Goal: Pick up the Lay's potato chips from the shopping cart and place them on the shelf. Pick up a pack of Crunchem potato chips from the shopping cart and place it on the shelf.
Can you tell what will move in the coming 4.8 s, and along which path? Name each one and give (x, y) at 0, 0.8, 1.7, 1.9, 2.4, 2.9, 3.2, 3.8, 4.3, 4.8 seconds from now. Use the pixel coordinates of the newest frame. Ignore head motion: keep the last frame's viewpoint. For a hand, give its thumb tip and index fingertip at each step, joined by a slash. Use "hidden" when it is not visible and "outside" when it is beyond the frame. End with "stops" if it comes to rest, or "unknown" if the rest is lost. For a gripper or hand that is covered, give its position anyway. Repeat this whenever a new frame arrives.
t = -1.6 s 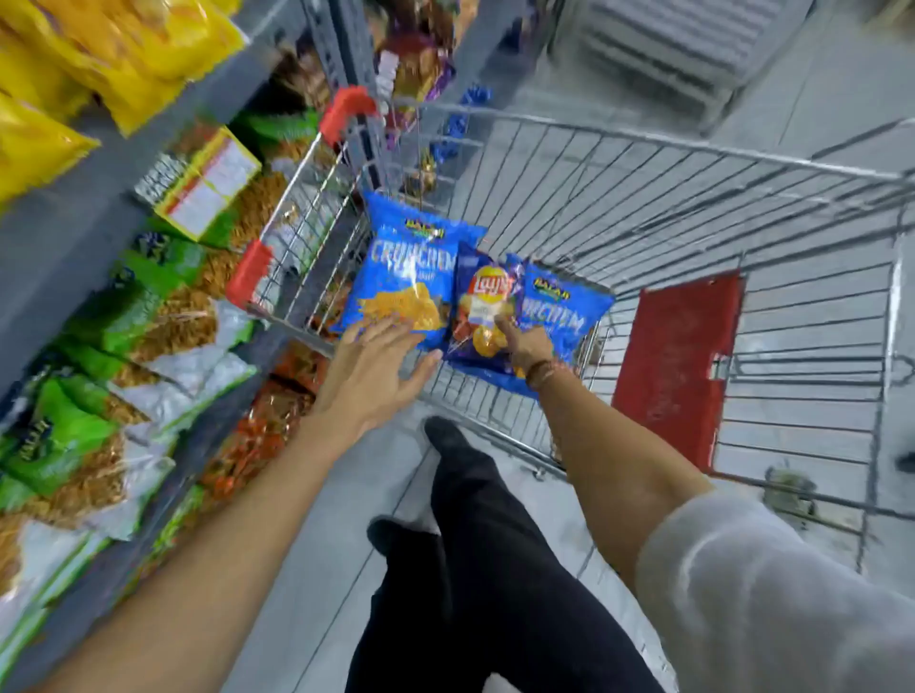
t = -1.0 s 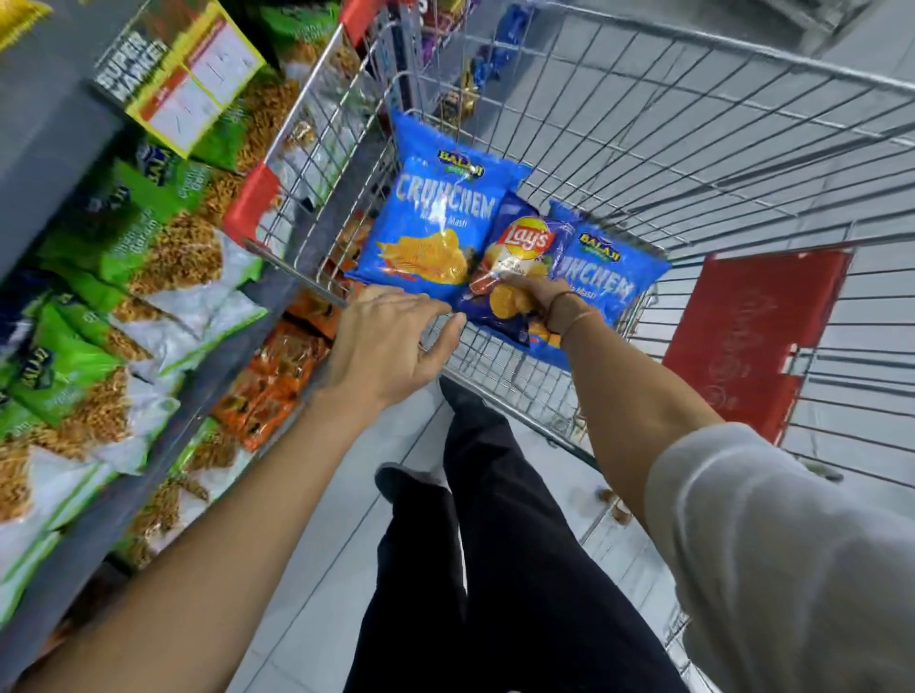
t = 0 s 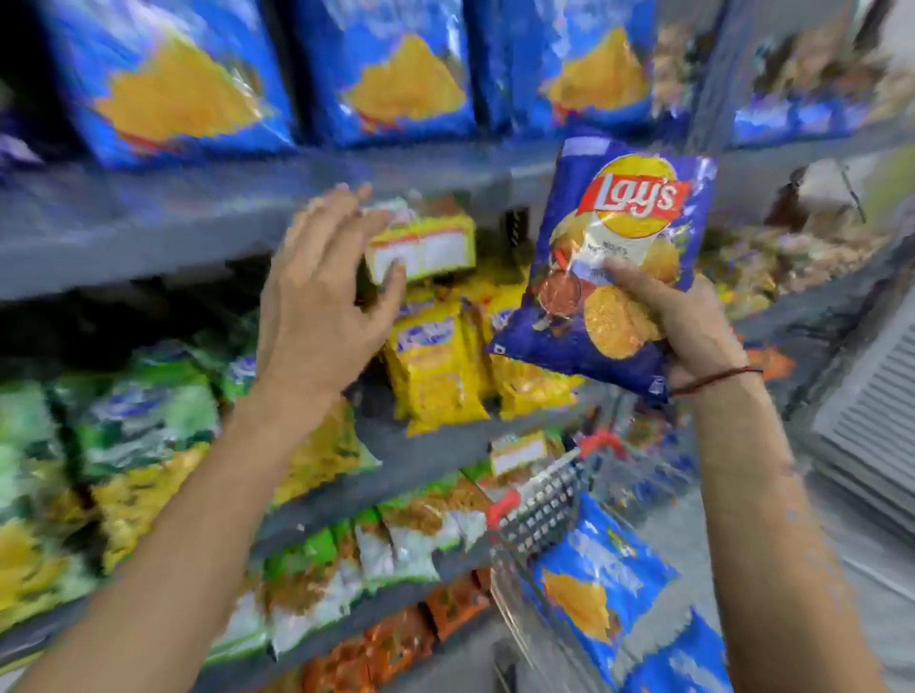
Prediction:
dark blue Lay's chips bag: (612, 261) outside outside outside hidden hidden hidden hidden hidden hidden
blue Balaji Crunchem chips bag: (600, 583) (600, 583) (600, 583) (600, 583) (600, 583) (600, 583) (589, 567) (629, 535) (737, 319) outside
left hand: (395, 258)/(383, 224) outside outside (238, 360)/(242, 340) (563, 506)/(563, 497) (580, 547)/(565, 515) (575, 571)/(564, 555) (606, 546)/(601, 525) (700, 345)/(675, 315) outside
right hand: (601, 264)/(605, 250) outside outside/(1, 31) (283, 207)/(296, 197) (624, 528)/(627, 523) (615, 600)/(643, 605) (598, 587)/(626, 593) (639, 563)/(669, 552) (744, 354)/(788, 332) outside

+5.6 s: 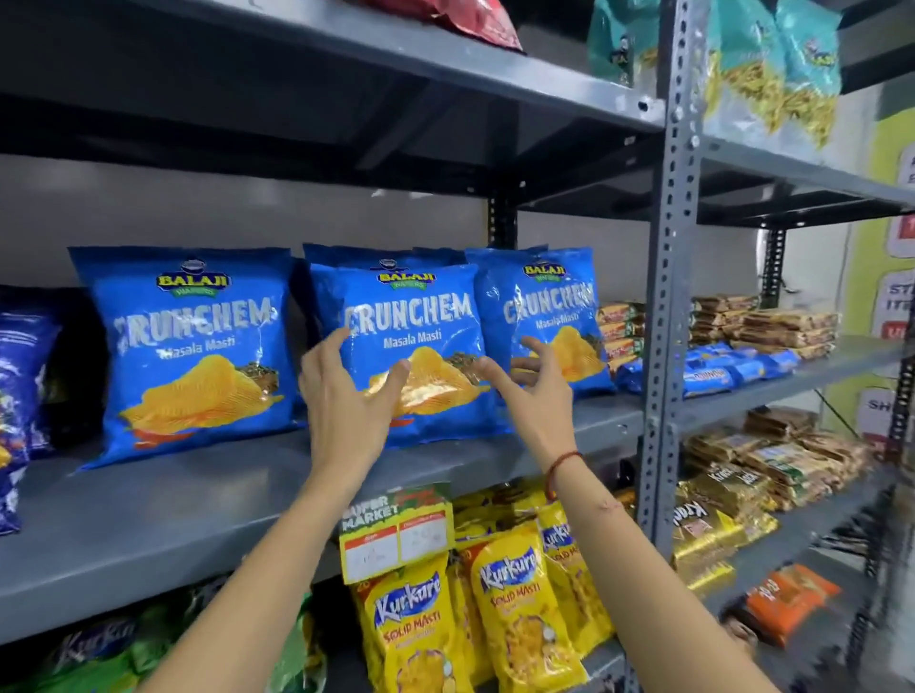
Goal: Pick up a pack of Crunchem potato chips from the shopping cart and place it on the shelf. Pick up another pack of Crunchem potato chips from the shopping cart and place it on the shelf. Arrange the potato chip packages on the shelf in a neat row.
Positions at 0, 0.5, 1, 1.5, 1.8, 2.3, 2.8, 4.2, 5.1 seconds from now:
blue Balaji Crunchem chips bag: outside outside outside outside outside outside (636, 600) (215, 382) (237, 381)
left hand: (406, 362)/(354, 329) outside/(677, 680) outside outside outside outside (608, 686)/(562, 598) (112, 412)/(45, 374) outside
right hand: (481, 359)/(517, 338) outside outside outside outside outside (671, 657)/(673, 603) (245, 362)/(323, 316) outside

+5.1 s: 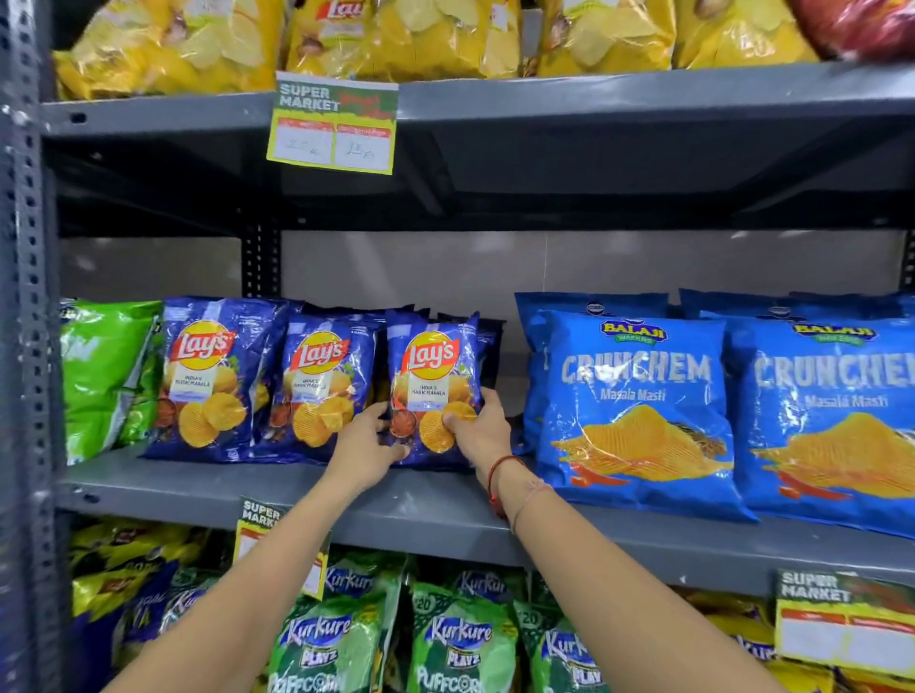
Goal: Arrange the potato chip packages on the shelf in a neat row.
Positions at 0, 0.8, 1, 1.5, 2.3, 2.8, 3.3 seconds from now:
blue Balaji Crunchem chips bag: (836, 417) (836, 417) (836, 417) (836, 417) (832, 415) (825, 403) (825, 397)
blue Balaji Crunchem chips bag: (639, 410) (623, 410) (622, 408) (598, 389) stops
left hand: (410, 449)/(387, 402) (576, 374)/(532, 374) (581, 374)/(539, 400) (567, 376)/(536, 388) (809, 398)/(716, 384) (832, 420)/(724, 426) (825, 429)/(757, 419)
right hand: (444, 419)/(465, 395) (695, 382)/(746, 372) (685, 391)/(706, 406) (652, 382)/(659, 386) (914, 401)/outside (862, 432)/(874, 421) (864, 427)/(882, 414)

